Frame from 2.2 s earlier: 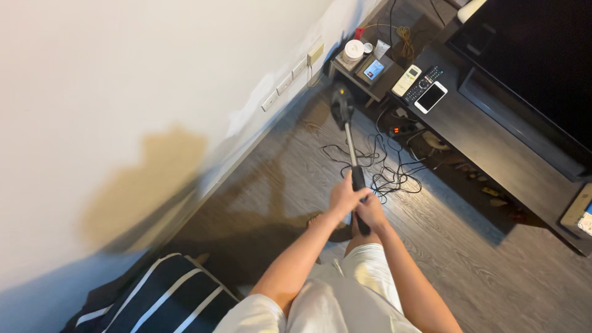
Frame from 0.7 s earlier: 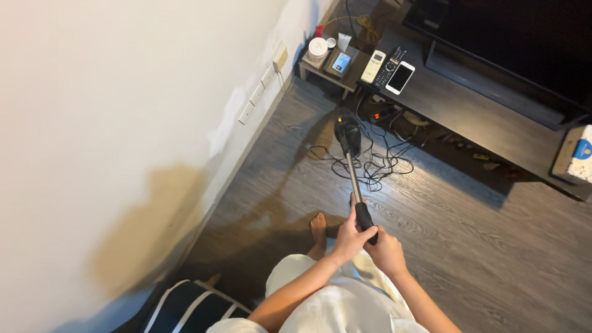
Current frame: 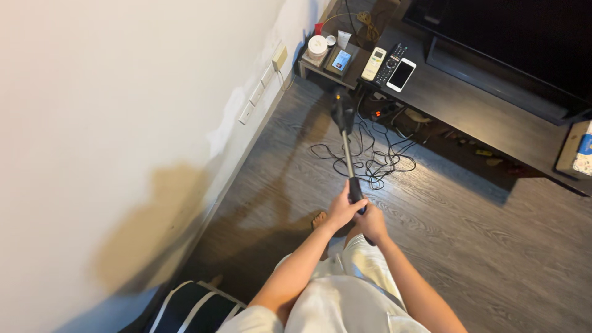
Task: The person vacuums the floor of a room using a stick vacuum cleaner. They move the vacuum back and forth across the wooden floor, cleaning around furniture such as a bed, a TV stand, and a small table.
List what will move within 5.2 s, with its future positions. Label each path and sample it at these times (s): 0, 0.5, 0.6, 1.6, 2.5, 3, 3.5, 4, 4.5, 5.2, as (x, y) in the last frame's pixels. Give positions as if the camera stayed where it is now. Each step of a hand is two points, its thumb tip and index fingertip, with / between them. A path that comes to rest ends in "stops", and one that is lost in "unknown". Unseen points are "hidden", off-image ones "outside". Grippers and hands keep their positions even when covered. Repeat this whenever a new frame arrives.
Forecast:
black stick vacuum cleaner: (347, 150) (352, 156) (349, 157) (374, 167) (334, 146) (339, 127) (340, 151) (322, 178) (342, 158) (323, 160)
left hand: (365, 202)/(348, 180) (368, 214)/(352, 184) (363, 213)/(348, 184) (396, 228)/(374, 194) (373, 185)/(367, 177) (382, 150)/(371, 153) (399, 159)/(385, 166) (379, 168)/(368, 174) (405, 154)/(393, 156) (365, 160)/(359, 152)
right hand: (354, 212)/(360, 204) (353, 223)/(355, 220) (347, 221)/(350, 218) (373, 234)/(380, 234) (368, 210)/(374, 207) (379, 183)/(383, 179) (411, 194)/(406, 185) (402, 191)/(398, 180) (423, 177)/(421, 167) (410, 162)/(397, 152)

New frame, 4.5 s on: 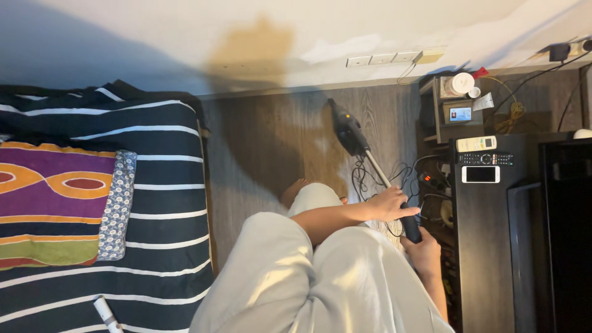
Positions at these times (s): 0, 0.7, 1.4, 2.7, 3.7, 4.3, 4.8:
black stick vacuum cleaner: (375, 165) (363, 150) (336, 143) (229, 94) (202, 82) (180, 71) (223, 67)
left hand: (413, 214)/(403, 207) (384, 185)/(389, 176) (371, 169)/(375, 164) (267, 103)/(256, 93) (244, 89)/(237, 84) (219, 75)/(208, 64) (266, 51)/(259, 42)
right hand: (403, 238)/(409, 233) (410, 221)/(411, 206) (401, 200)/(402, 185) (284, 101)/(292, 96) (254, 73)/(246, 65) (233, 69)/(242, 66) (280, 36)/(283, 32)

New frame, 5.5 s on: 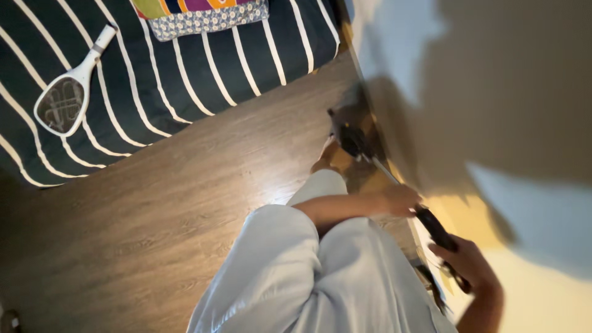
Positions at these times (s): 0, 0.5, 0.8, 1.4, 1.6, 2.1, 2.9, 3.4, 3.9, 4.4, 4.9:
black stick vacuum cleaner: (382, 167) (362, 173) (324, 152) (343, 203) (349, 234) (301, 182) (270, 300) (261, 309) (285, 243) (232, 245) (241, 200)
left hand: (416, 216)/(417, 205) (393, 214)/(394, 204) (343, 181)/(347, 175) (364, 249)/(365, 246) (359, 284)/(370, 280) (307, 218)/(303, 217) (259, 323)/(268, 322) (244, 330)/(250, 329) (268, 249)/(274, 254) (206, 271)/(216, 274) (227, 227)/(236, 228)
right hand: (432, 249)/(440, 253) (414, 246)/(418, 238) (355, 214)/(363, 210) (375, 288)/(385, 292) (374, 327)/outside (278, 256)/(288, 252) outside outside (235, 275)/(231, 275) (177, 306)/(177, 310) (198, 262)/(196, 266)

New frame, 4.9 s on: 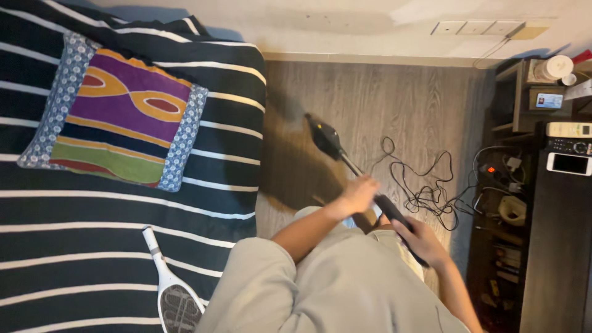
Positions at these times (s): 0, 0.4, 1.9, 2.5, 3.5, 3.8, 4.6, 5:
black stick vacuum cleaner: (351, 164) (316, 154) (405, 177) (428, 236) (451, 216) (453, 268) (454, 209) (434, 211)
left hand: (370, 197)/(375, 187) (334, 181)/(335, 173) (427, 219)/(418, 210) (428, 290)/(426, 281) (425, 241)/(438, 240) (425, 294)/(435, 294) (434, 231)/(437, 230) (428, 243)/(426, 237)
right hand: (394, 224)/(397, 234) (351, 202)/(352, 205) (414, 251)/(420, 259) (415, 321)/outside (405, 275)/(419, 279) (404, 332)/outside (414, 278)/(427, 277) (411, 294)/(420, 294)

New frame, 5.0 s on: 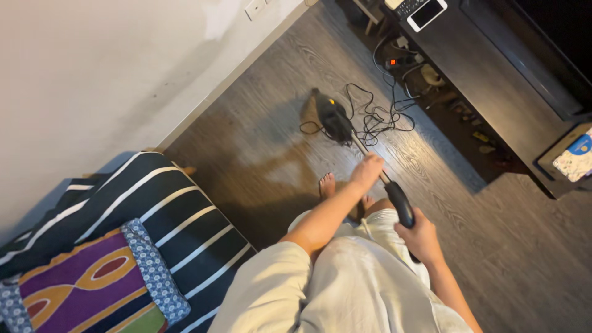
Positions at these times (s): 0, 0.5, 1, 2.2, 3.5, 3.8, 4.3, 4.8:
black stick vacuum cleaner: (361, 146) (371, 170) (367, 202) (346, 248) (362, 255) (401, 256) (406, 289) (428, 282)
left hand: (385, 169)/(380, 166) (396, 187)/(394, 188) (397, 205)/(393, 206) (379, 233)/(379, 231) (427, 241)/(425, 237) (480, 232)/(472, 229) (457, 250)/(446, 249) (479, 235)/(473, 235)
right hand: (396, 225)/(404, 217) (430, 244)/(437, 240) (447, 264)/(446, 251) (432, 258)/(429, 245) (434, 253)/(431, 243) (487, 248)/(471, 231) (470, 259)/(458, 250) (496, 239)/(489, 233)

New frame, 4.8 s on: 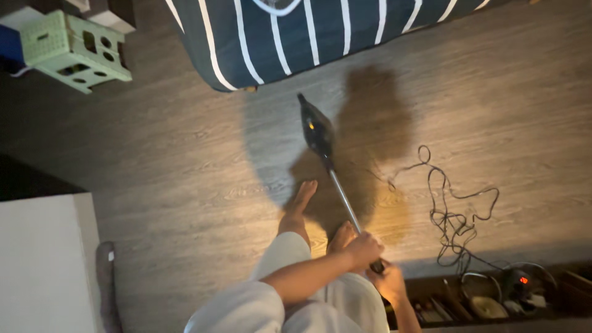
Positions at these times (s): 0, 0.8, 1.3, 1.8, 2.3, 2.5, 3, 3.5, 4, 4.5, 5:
black stick vacuum cleaner: (339, 187) (294, 140) (297, 119) (286, 114) (309, 92) (328, 96) (372, 140) (393, 134) (427, 86) (432, 89) (426, 97)
left hand: (372, 259)/(374, 253) (315, 182)/(313, 170) (327, 165)/(314, 163) (338, 147)/(328, 136) (321, 136)/(303, 132) (332, 136)/(320, 137) (369, 169)/(373, 164) (379, 167)/(385, 157) (382, 151)/(384, 140) (375, 148)/(383, 143) (371, 141)/(381, 143)
right hand: (368, 271)/(373, 269) (307, 197)/(315, 194) (312, 167)/(318, 165) (297, 154)/(303, 153) (316, 128)/(323, 127) (328, 145)/(335, 146) (362, 203)/(369, 207) (367, 190)/(375, 191) (396, 116)/(402, 120) (398, 114)/(406, 121) (394, 120)/(398, 128)

